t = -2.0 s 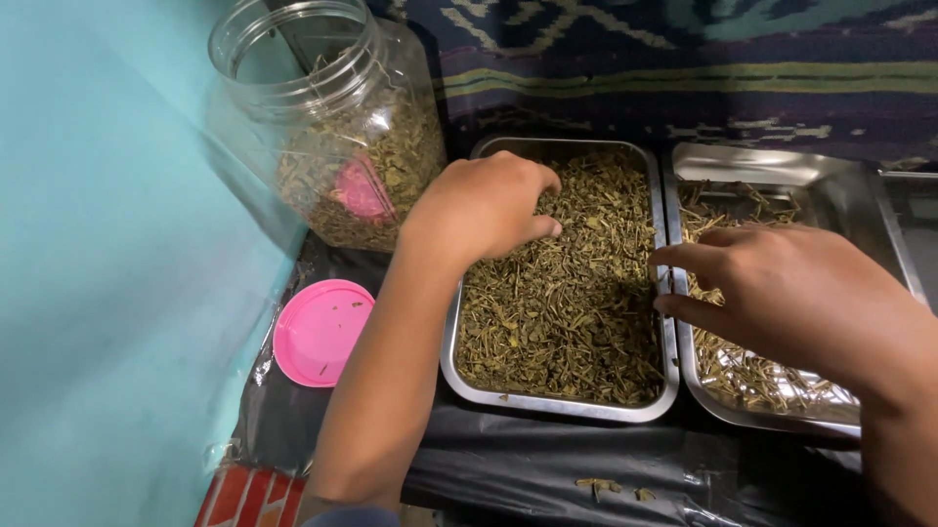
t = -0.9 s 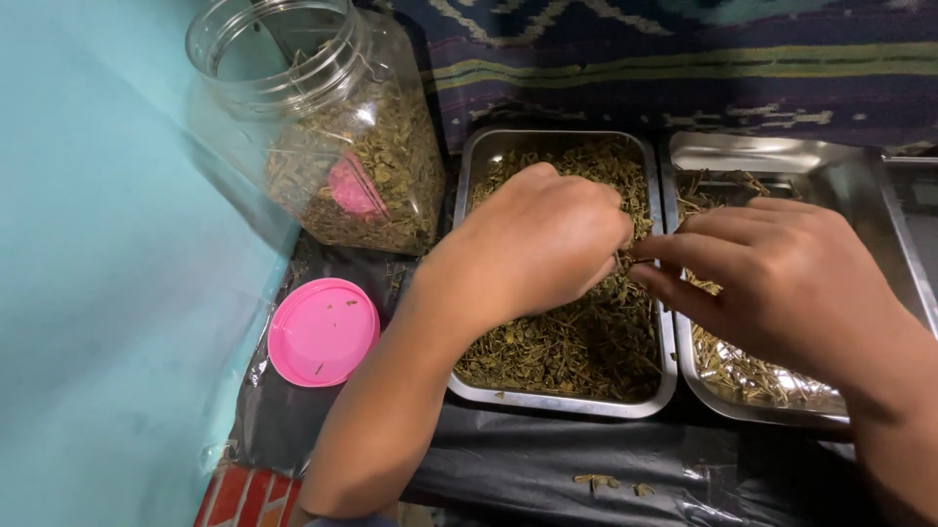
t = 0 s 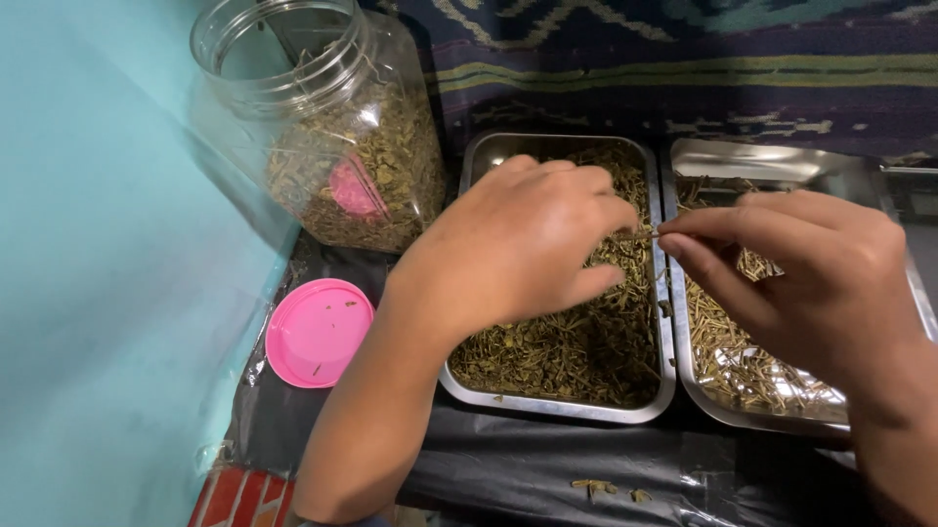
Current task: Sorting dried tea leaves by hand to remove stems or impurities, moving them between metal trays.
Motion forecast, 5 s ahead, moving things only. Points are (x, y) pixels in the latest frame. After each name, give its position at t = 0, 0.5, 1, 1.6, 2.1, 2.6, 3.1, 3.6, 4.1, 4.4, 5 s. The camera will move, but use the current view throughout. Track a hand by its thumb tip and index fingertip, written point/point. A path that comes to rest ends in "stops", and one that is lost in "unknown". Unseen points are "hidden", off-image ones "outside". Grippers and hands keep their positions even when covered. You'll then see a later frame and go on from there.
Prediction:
long dark tea stem: hidden hidden hidden hidden hidden hidden hidden (672, 250) (673, 257) (672, 267) (688, 273)
left hand: (621, 278)/(628, 232) (537, 125)/(541, 126) (262, 3)/(244, 56) (293, 1)/(249, 31) (252, 6)/(223, 58) unknown
right hand: (666, 245)/(674, 232) (669, 253)/(680, 252) (663, 293)/(682, 267) (655, 306)/(672, 272) (647, 311)/(658, 281) (636, 325)/(645, 289) (626, 321)/(633, 289) (657, 281)/(674, 258) (678, 258)/(700, 249) (669, 263)/(698, 262) (693, 275)/(717, 262)

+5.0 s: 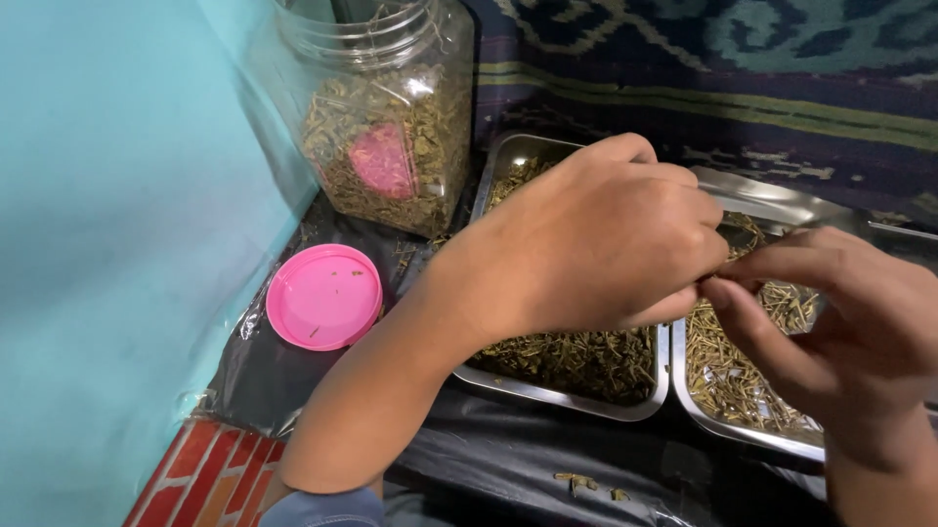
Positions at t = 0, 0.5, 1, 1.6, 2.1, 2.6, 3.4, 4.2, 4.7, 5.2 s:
long dark tea stem: (703, 280) (716, 290) (720, 286) (724, 276) (716, 253) (712, 236) (769, 212) hidden hidden hidden
left hand: (704, 288)/(673, 273) (705, 285)/(673, 276) (695, 286)/(664, 274) (706, 288)/(689, 270) (652, 256)/(631, 232) (635, 240)/(620, 230) (605, 256)/(620, 204) (618, 270)/(613, 225) (619, 270)/(619, 219) (616, 267)/(613, 215)
right hand: (708, 281)/(732, 272) (727, 294)/(743, 281) (739, 285)/(752, 280) (747, 265)/(765, 273) (756, 237)/(756, 252) (745, 228)/(749, 234) (789, 226)/(796, 207) (726, 252)/(731, 243) (668, 309)/(673, 320) (698, 295)/(707, 307)

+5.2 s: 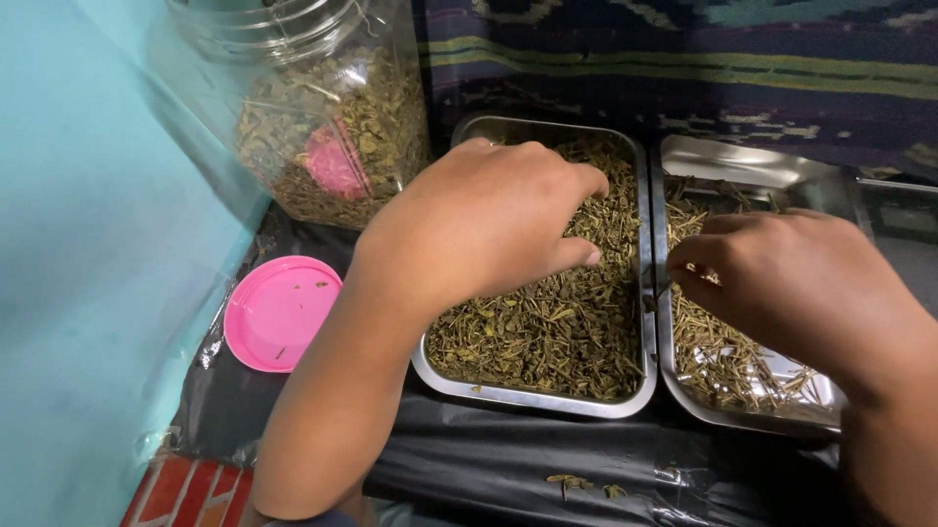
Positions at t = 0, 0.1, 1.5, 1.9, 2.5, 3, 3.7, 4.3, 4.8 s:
left hand: (594, 259)/(588, 201) (595, 261)/(589, 200) (602, 266)/(598, 206) (603, 269)/(605, 212) (608, 270)/(609, 208) (608, 268)/(613, 207) (607, 270)/(607, 208) (587, 281)/(600, 149) (588, 340)/(589, 190)
right hand: (685, 275)/(696, 287) (689, 272)/(705, 291) (680, 251)/(702, 281) (670, 244)/(684, 261) (661, 264)/(686, 267) (650, 274)/(664, 232) (630, 309)/(636, 256) (653, 317)/(658, 268) (653, 323)/(659, 271)

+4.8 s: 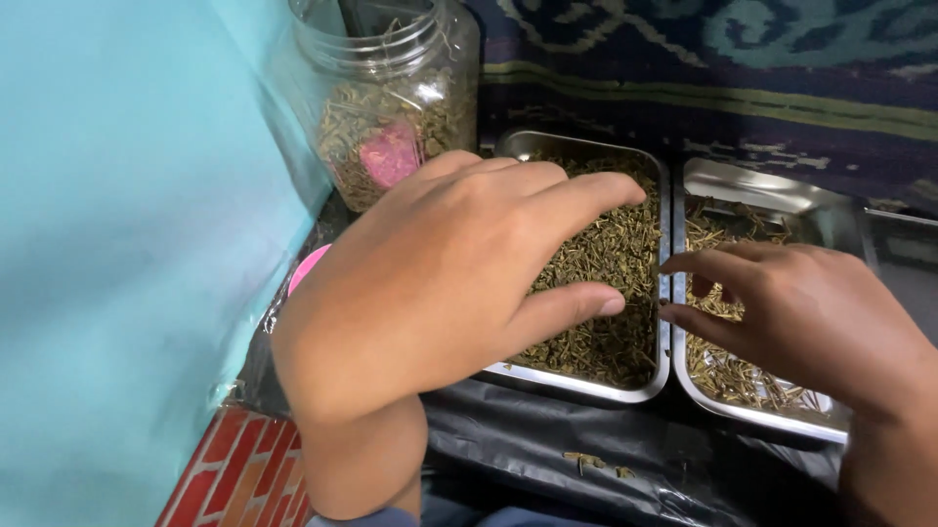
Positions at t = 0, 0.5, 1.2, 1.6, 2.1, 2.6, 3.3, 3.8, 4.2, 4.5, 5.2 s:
left hand: (618, 297)/(625, 187) (575, 229)/(582, 142) (584, 248)/(560, 227) (562, 245)/(572, 268) (547, 220)/(547, 234) (564, 221)/(546, 250) (500, 271)/(514, 291) (538, 269)/(547, 264) (555, 242)/(562, 268) (608, 257)/(604, 263) (564, 221)/(539, 233)
right hand: (666, 318)/(674, 273) (617, 351)/(600, 303) (643, 340)/(634, 287) (698, 329)/(691, 265) (654, 304)/(660, 265) (640, 303)/(642, 268) (646, 313)/(649, 274) (644, 310)/(648, 274) (642, 296)/(644, 258) (636, 280)/(643, 261) (742, 276)/(763, 264)

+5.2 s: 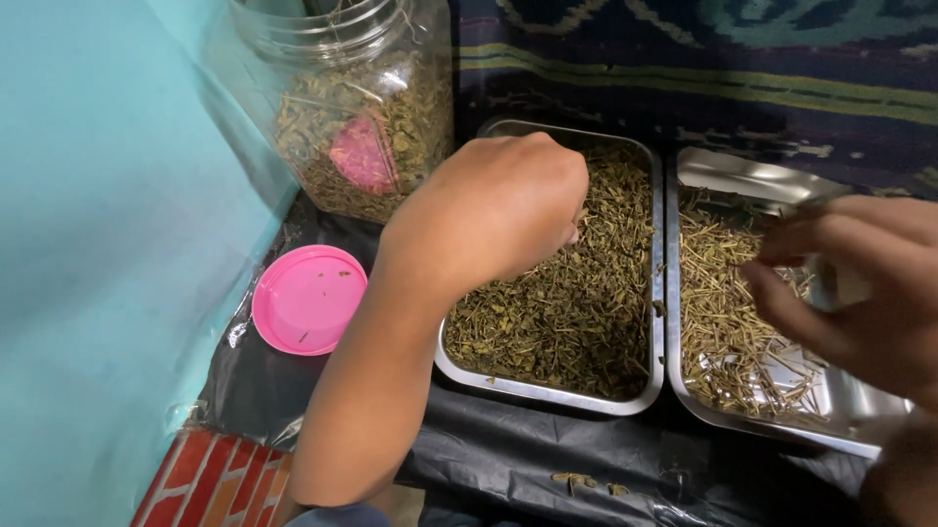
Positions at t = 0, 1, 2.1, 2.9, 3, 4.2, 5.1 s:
left hand: (543, 224)/(515, 239) (463, 198)/(481, 215) (511, 235)/(534, 236) (518, 279)/(521, 294) (539, 282)/(532, 291) (507, 221)/(520, 237) (507, 217)/(523, 247)
right hand: (737, 280)/(760, 268) (760, 305)/(768, 234) (749, 339)/(745, 258) (733, 349)/(739, 285) (726, 350)/(728, 284) (707, 342)/(706, 279) (716, 331)/(712, 272)

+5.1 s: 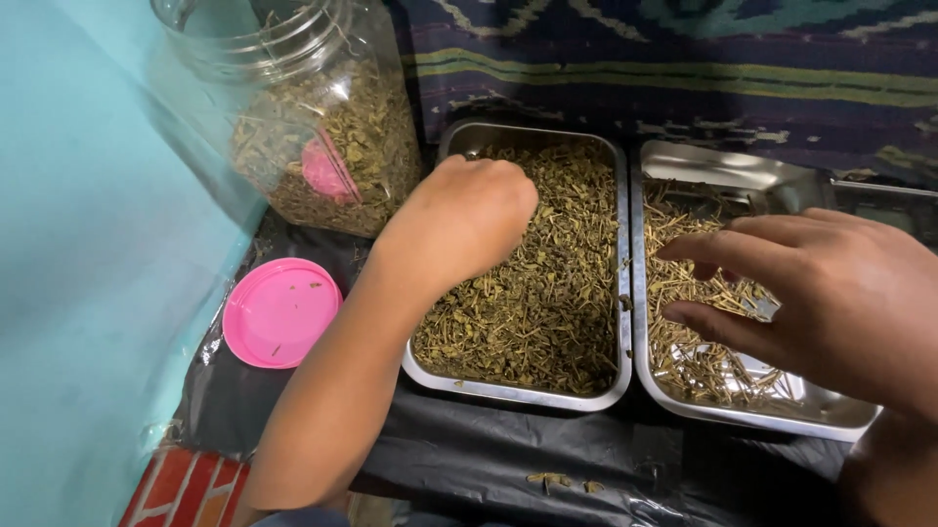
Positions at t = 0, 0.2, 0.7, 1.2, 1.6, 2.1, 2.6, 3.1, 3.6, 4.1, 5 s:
left hand: (466, 211)/(483, 240) (498, 222)/(504, 268) (601, 257)/(593, 272) (598, 258)/(585, 282) (598, 252)/(581, 283) (598, 252)/(576, 284) (555, 248)/(543, 293) (557, 241)/(538, 284) (553, 240)/(545, 278) (563, 240)/(548, 282) (581, 221)/(577, 268)
right hand: (669, 313)/(664, 254) (663, 309)/(659, 251) (618, 306)/(646, 275) (622, 308)/(644, 276) (628, 297)/(645, 276) (625, 291)/(648, 278) (629, 283)/(648, 283) (624, 274)/(633, 259) (620, 272)/(634, 263) (667, 253)/(670, 265) (733, 236)/(742, 210)

